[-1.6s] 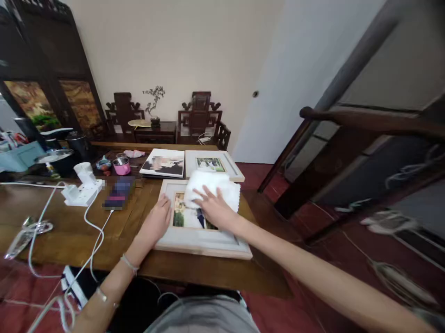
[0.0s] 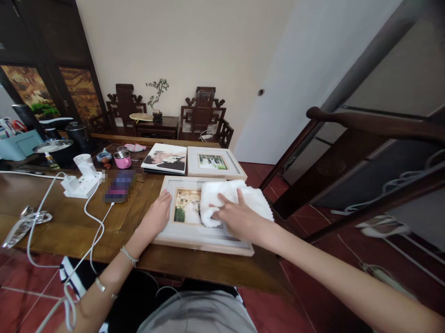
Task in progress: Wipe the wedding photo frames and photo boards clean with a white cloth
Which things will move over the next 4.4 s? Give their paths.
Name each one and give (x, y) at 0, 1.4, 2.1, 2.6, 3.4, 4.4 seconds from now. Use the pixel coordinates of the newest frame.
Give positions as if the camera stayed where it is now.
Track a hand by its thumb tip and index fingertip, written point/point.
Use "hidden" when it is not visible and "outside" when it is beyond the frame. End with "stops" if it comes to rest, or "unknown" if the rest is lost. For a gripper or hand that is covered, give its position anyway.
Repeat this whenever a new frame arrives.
white folded cloth: (233, 203) (216, 199) (203, 204) (197, 206) (235, 190) (240, 230)
right hand: (234, 220)/(214, 220) (215, 217)/(196, 211) (205, 228)/(183, 216) (205, 227)/(181, 225) (238, 203)/(220, 203) (243, 258)/(220, 258)

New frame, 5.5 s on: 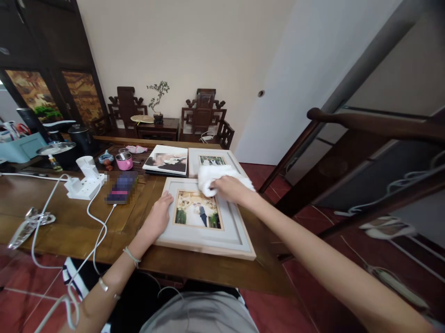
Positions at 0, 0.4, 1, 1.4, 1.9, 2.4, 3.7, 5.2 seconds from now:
white folded cloth: (222, 181) (245, 206) (233, 184) (253, 225) (221, 180) (230, 230) (211, 180) (195, 213)
left hand: (164, 207)/(177, 199) (164, 207)/(176, 200) (164, 206)/(176, 199) (164, 206)/(176, 199) (164, 205)/(175, 199) (164, 206)/(176, 198) (165, 206)/(177, 198) (169, 196)/(172, 191)
right hand: (215, 189)/(206, 190) (247, 220)/(231, 224) (234, 197)/(219, 192) (256, 245)/(237, 247) (220, 196)/(204, 186) (234, 255)/(213, 253) (211, 195)/(194, 188) (196, 236)/(177, 238)

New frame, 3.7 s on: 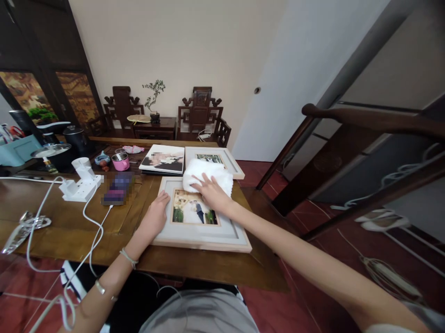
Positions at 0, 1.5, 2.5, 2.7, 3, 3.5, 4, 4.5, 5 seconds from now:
white folded cloth: (207, 179) (191, 212) (202, 210) (193, 196) (187, 176) (201, 177) (244, 210) (225, 182) (230, 226)
left hand: (162, 206)/(174, 197) (165, 196)/(169, 190) (166, 203)/(172, 194) (169, 200)/(170, 188) (173, 203)/(170, 189) (161, 208)/(173, 198) stops
right hand: (208, 194)/(190, 187) (192, 235)/(174, 238) (208, 234)/(184, 230) (192, 215)/(176, 212) (183, 190)/(172, 187) (194, 192)/(187, 191) (254, 233)/(225, 236) (229, 199)/(209, 191) (247, 255)/(209, 244)

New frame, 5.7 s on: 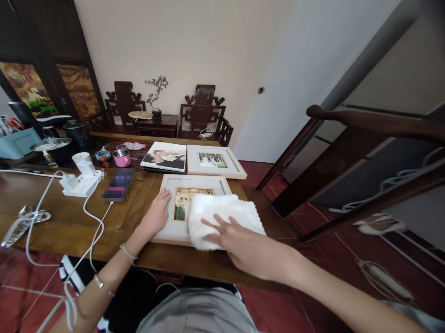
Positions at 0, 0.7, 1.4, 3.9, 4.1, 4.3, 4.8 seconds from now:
white folded cloth: (225, 220) (211, 182) (205, 182) (224, 224) (205, 223) (243, 232) (245, 195)
right hand: (235, 240)/(202, 232) (209, 200)/(192, 192) (204, 201)/(186, 191) (224, 245)/(206, 255) (211, 250)/(188, 253) (247, 264)/(216, 256) (248, 210)/(228, 207)

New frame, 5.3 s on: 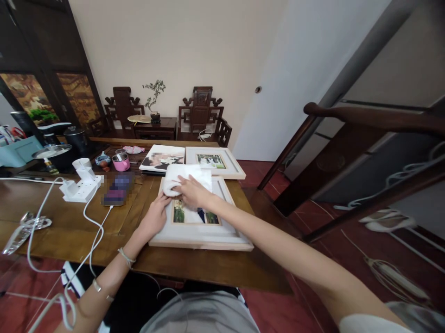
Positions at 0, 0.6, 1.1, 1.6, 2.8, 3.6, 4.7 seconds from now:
white folded cloth: (188, 180) (230, 180) (237, 201) (233, 192) (230, 228) (213, 211) (202, 222)
right hand: (188, 194)/(176, 190) (231, 191)/(215, 192) (246, 219)/(218, 216) (236, 210)/(215, 206) (232, 252)/(209, 246) (210, 235)/(189, 227) (207, 250)/(178, 247)

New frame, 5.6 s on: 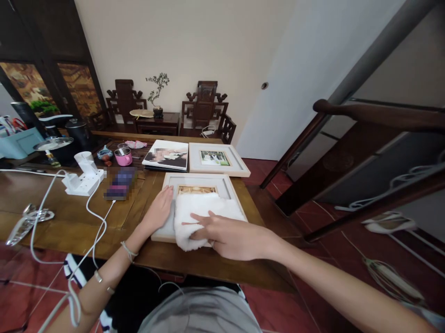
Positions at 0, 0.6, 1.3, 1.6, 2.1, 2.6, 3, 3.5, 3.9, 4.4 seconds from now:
white folded cloth: (207, 217) (222, 227) (195, 206) (195, 185) (195, 172) (248, 192) (241, 207) (247, 202) (239, 202) (233, 199)
left hand: (171, 192)/(175, 187) (178, 199)/(178, 191) (174, 194)/(173, 182) (174, 196)/(172, 183) (166, 203)/(172, 185) (165, 204)/(174, 190) (168, 202)/(175, 191) (166, 202)/(173, 189) (172, 199)/(175, 190) (172, 199)/(175, 191)
right hand: (213, 241)/(185, 244) (232, 259)/(198, 251) (196, 233)/(174, 230) (186, 203)/(174, 199) (190, 189)/(181, 187) (248, 211)/(227, 210) (245, 232)/(215, 222) (248, 221)/(230, 224) (238, 222)/(215, 212) (232, 221)/(211, 212)

